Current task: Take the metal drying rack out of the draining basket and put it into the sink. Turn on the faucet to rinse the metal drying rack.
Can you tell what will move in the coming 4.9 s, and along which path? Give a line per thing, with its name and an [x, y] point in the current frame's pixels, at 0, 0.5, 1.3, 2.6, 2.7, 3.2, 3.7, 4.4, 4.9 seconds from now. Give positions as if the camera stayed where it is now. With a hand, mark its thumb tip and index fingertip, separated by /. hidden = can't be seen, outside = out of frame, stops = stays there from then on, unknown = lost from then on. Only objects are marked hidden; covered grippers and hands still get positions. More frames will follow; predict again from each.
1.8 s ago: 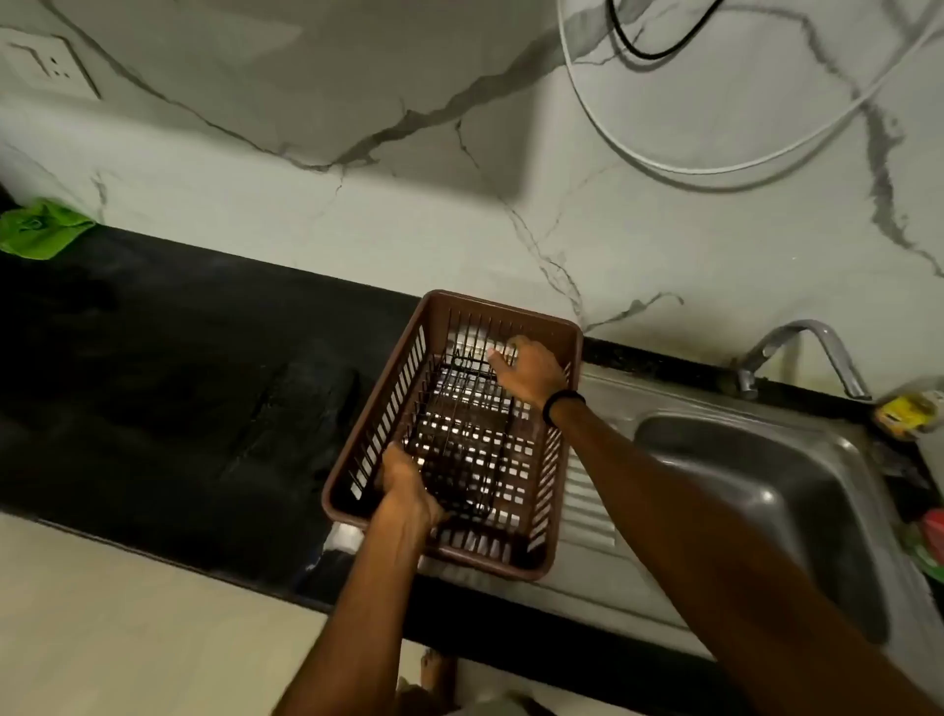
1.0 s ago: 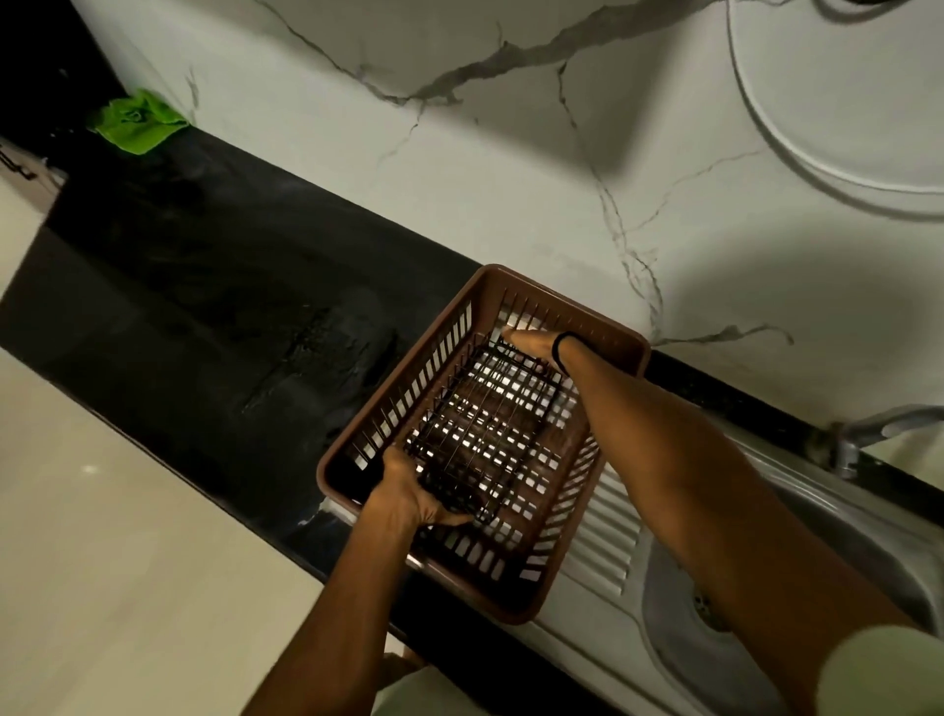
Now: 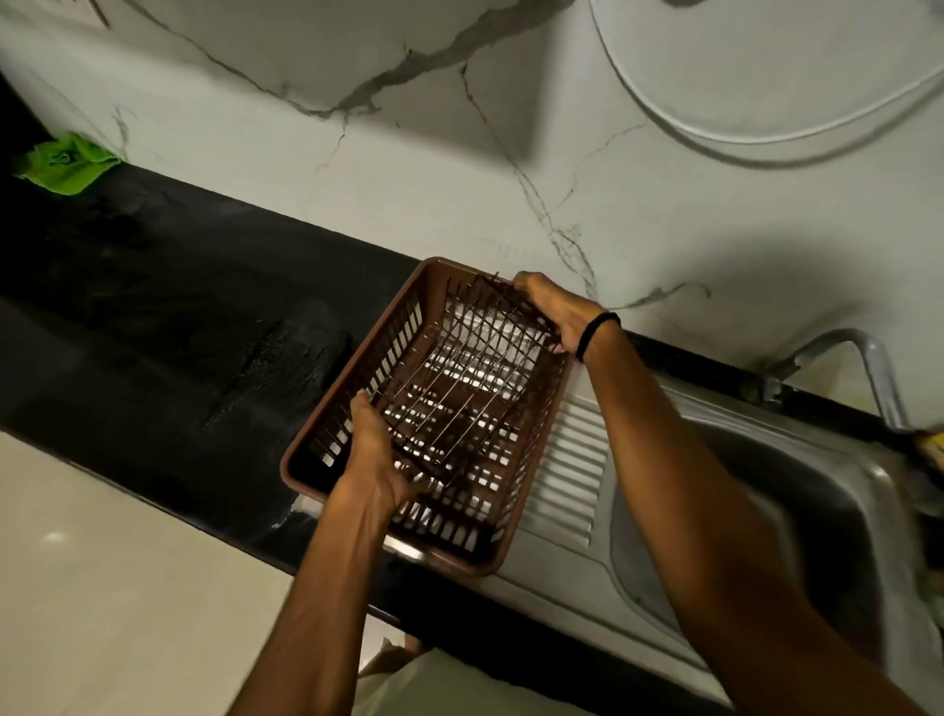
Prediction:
black wire drying rack: [463, 384] [560, 364] [736, 552] [719, 529] [714, 530] [702, 530] [698, 531] [703, 531] [718, 535]
left hand: [372, 392]/[421, 420] [446, 381]/[471, 376] [603, 472]/[609, 465] [651, 491]/[649, 494] [647, 490]/[646, 494] [638, 492]/[638, 492] [631, 500]/[632, 496] [633, 502]/[622, 491] [663, 516]/[649, 499]
right hand: [515, 280]/[515, 301] [723, 321]/[665, 325] [919, 568]/[892, 547] [796, 539]/[781, 530] [786, 537]/[773, 534] [774, 533]/[764, 528] [776, 533]/[767, 533] [773, 536]/[784, 526] [817, 423]/[797, 425]

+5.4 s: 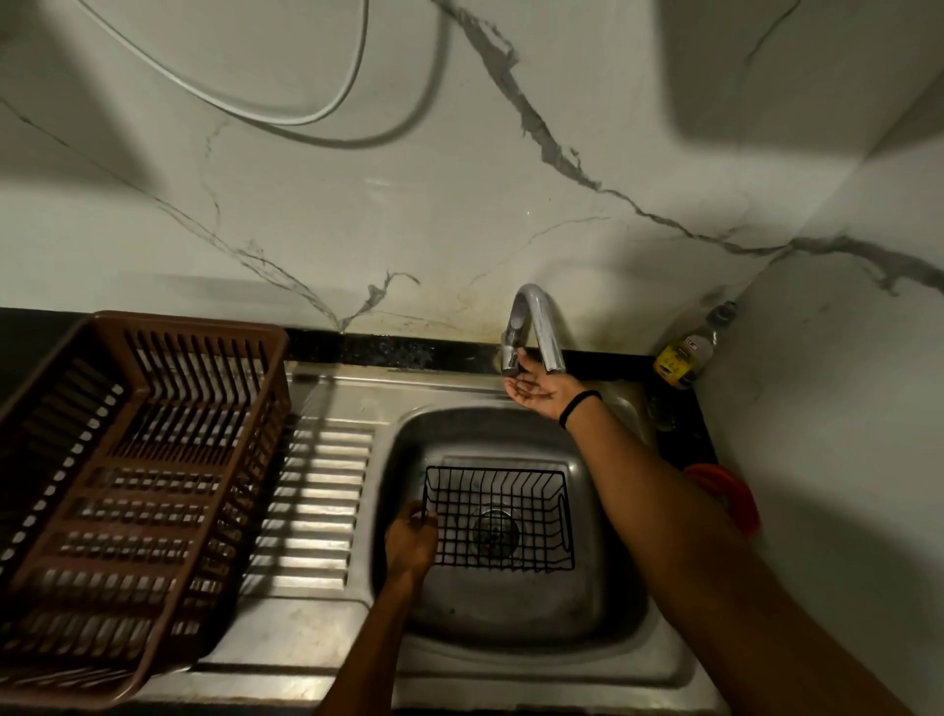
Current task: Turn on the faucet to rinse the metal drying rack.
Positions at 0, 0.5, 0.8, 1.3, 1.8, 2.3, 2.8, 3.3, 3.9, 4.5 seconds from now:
black wire drying rack: [497, 517] [498, 517] [497, 517] [496, 518] [496, 516] [495, 516] [497, 507] [496, 497] [496, 493] [511, 478]
left hand: [434, 518]/[422, 508] [427, 529]/[414, 517] [419, 531]/[409, 518] [417, 526]/[409, 514] [436, 525]/[413, 508] [428, 530]/[418, 509] [425, 529]/[424, 517] [441, 513]/[417, 507] [438, 490]/[445, 510] [464, 464]/[467, 469]
right hand: [516, 367]/[512, 370] [498, 354]/[505, 368] [492, 356]/[513, 365] [492, 360]/[510, 362] [556, 489]/[555, 498] [562, 517]/[563, 514] [567, 496]/[561, 493] [566, 455]/[564, 452] [558, 438]/[550, 425] [555, 422]/[560, 412]

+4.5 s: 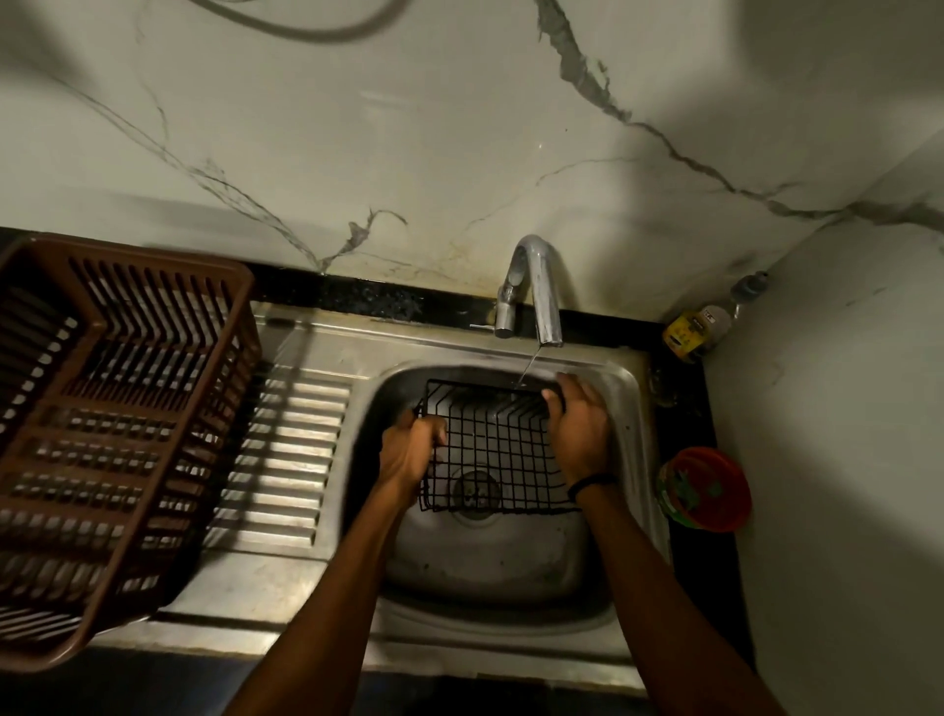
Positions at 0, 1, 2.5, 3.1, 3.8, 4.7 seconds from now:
black wire drying rack: [493, 449] [507, 442] [506, 435] [480, 437] [480, 434] [482, 484]
left hand: [442, 433]/[446, 437] [464, 395]/[472, 412] [433, 411]/[443, 413] [404, 425]/[413, 418] [405, 437]/[414, 428] [497, 392]/[487, 422]
right hand: [547, 392]/[554, 381] [499, 372]/[497, 365] [503, 376]/[500, 375] [536, 381]/[531, 382] [548, 371]/[551, 368] [532, 383]/[533, 394]

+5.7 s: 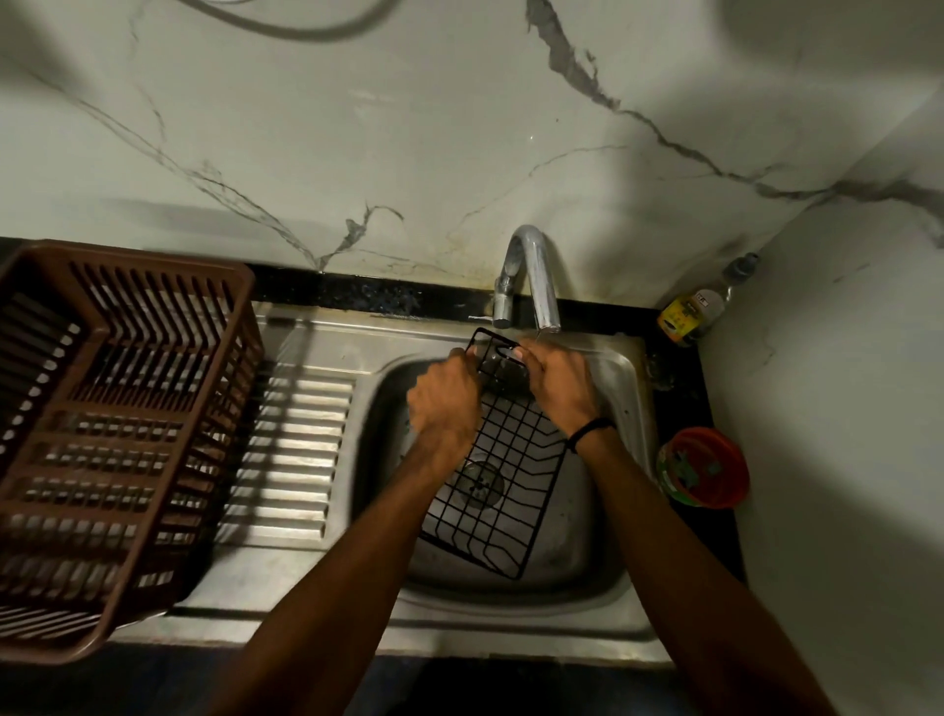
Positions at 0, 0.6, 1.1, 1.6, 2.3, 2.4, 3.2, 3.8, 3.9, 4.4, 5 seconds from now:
black wire drying rack: [494, 461] [512, 460] [492, 449] [489, 446] [521, 458] [517, 460] [543, 444] [545, 435] [543, 432] [534, 429] [517, 424]
left hand: [463, 374]/[458, 372] [473, 377]/[468, 375] [452, 349]/[448, 376] [436, 358]/[437, 386] [506, 367]/[484, 353] [509, 362]/[493, 353] [486, 359]/[457, 386] [502, 340]/[457, 363] [492, 334]/[450, 365] [487, 331]/[444, 362] [478, 320]/[435, 359]
right hand: [522, 350]/[517, 351] [512, 344]/[508, 334] [546, 359]/[545, 355] [548, 360]/[536, 373] [510, 354]/[510, 364] [510, 350]/[508, 362] [518, 355]/[510, 350] [529, 350]/[522, 341] [541, 356]/[535, 351] [557, 367]/[552, 362] [527, 351]/[523, 350]

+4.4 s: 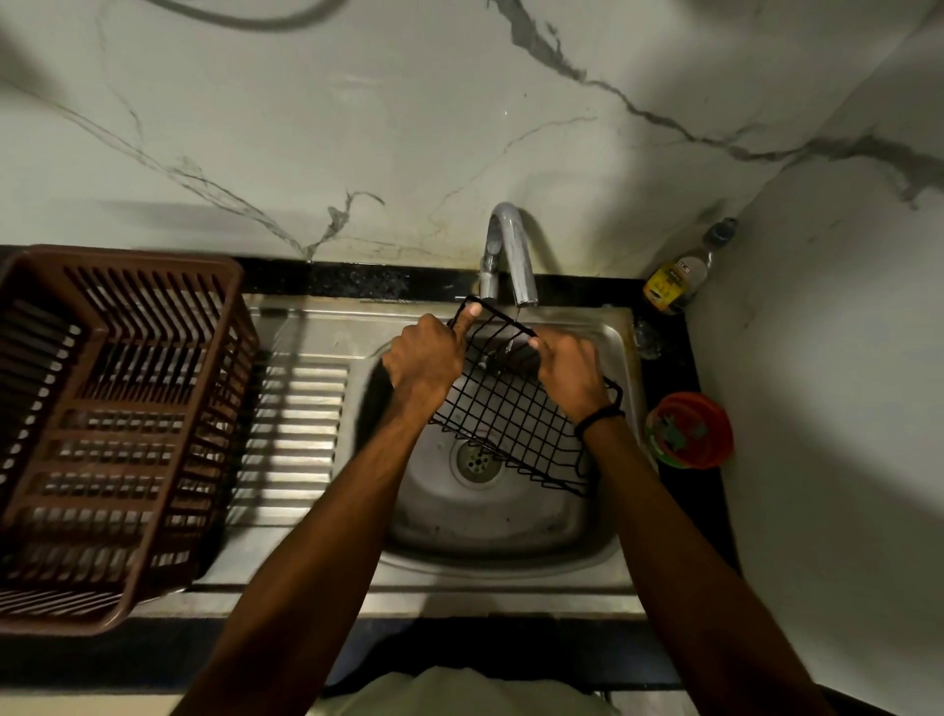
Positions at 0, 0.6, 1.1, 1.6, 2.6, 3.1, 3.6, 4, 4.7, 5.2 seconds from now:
black wire drying rack: [521, 402] [504, 397] [502, 392] [497, 383] [468, 374] [469, 362] [462, 380] [476, 402] [465, 419] [476, 424]
left hand: [470, 309]/[431, 342] [460, 299]/[422, 339] [447, 294]/[411, 334] [437, 290]/[401, 329] [397, 287]/[369, 344] [387, 291]/[367, 348] [413, 331]/[355, 341] [489, 329]/[464, 332] [479, 298]/[480, 317] [480, 296]/[483, 318]
right hand: [541, 340]/[536, 336] [510, 326]/[507, 326] [521, 326]/[516, 331] [526, 328]/[526, 325] [553, 337]/[548, 332] [553, 339]/[553, 341] [542, 331]/[536, 348] [532, 317]/[531, 335] [514, 325]/[517, 328] [499, 325]/[510, 322]

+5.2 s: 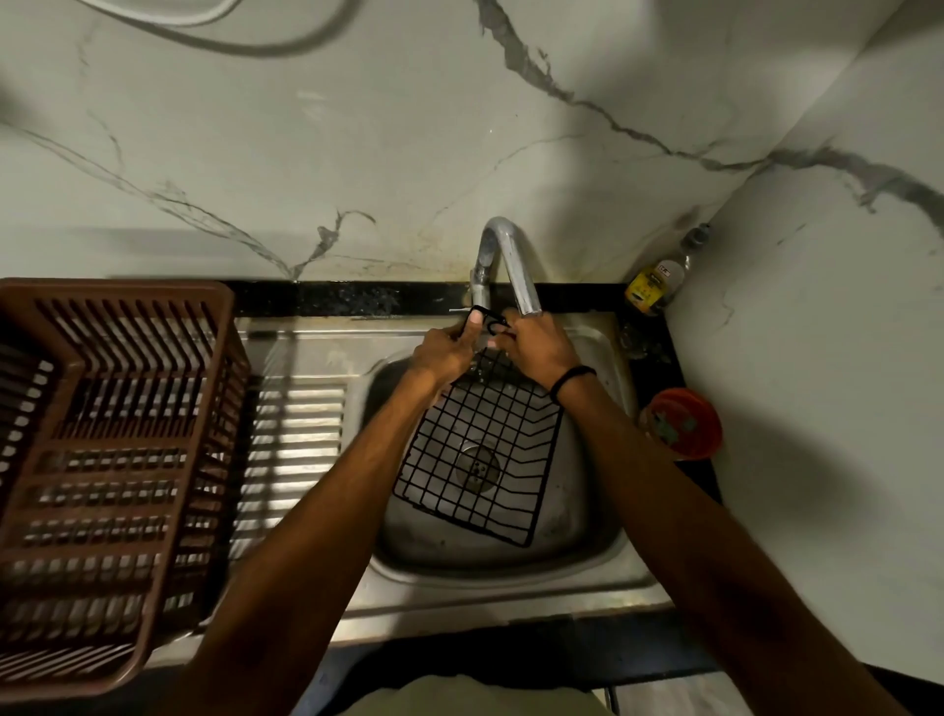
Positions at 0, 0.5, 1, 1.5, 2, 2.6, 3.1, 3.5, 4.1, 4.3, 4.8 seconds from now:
black wire drying rack: [482, 434] [470, 426] [483, 435] [465, 418] [478, 421] [494, 452] [503, 430] [497, 413] [494, 398] [499, 411] [483, 388]
left hand: [482, 308]/[481, 329] [474, 302]/[471, 331] [483, 306]/[482, 327] [463, 291]/[457, 313] [442, 313]/[436, 321] [493, 338]/[462, 342] [466, 335]/[450, 331] [479, 314]/[442, 321] [483, 297]/[438, 323] [485, 305]/[444, 329] [472, 287]/[422, 312]
right hand: [498, 336]/[507, 332] [523, 342]/[531, 339] [498, 334]/[503, 334] [512, 337]/[520, 338] [510, 329]/[507, 350] [490, 338]/[485, 352] [510, 342]/[516, 344] [502, 340]/[512, 346] [498, 344]/[509, 356] [495, 332]/[504, 341] [504, 368]/[508, 370]

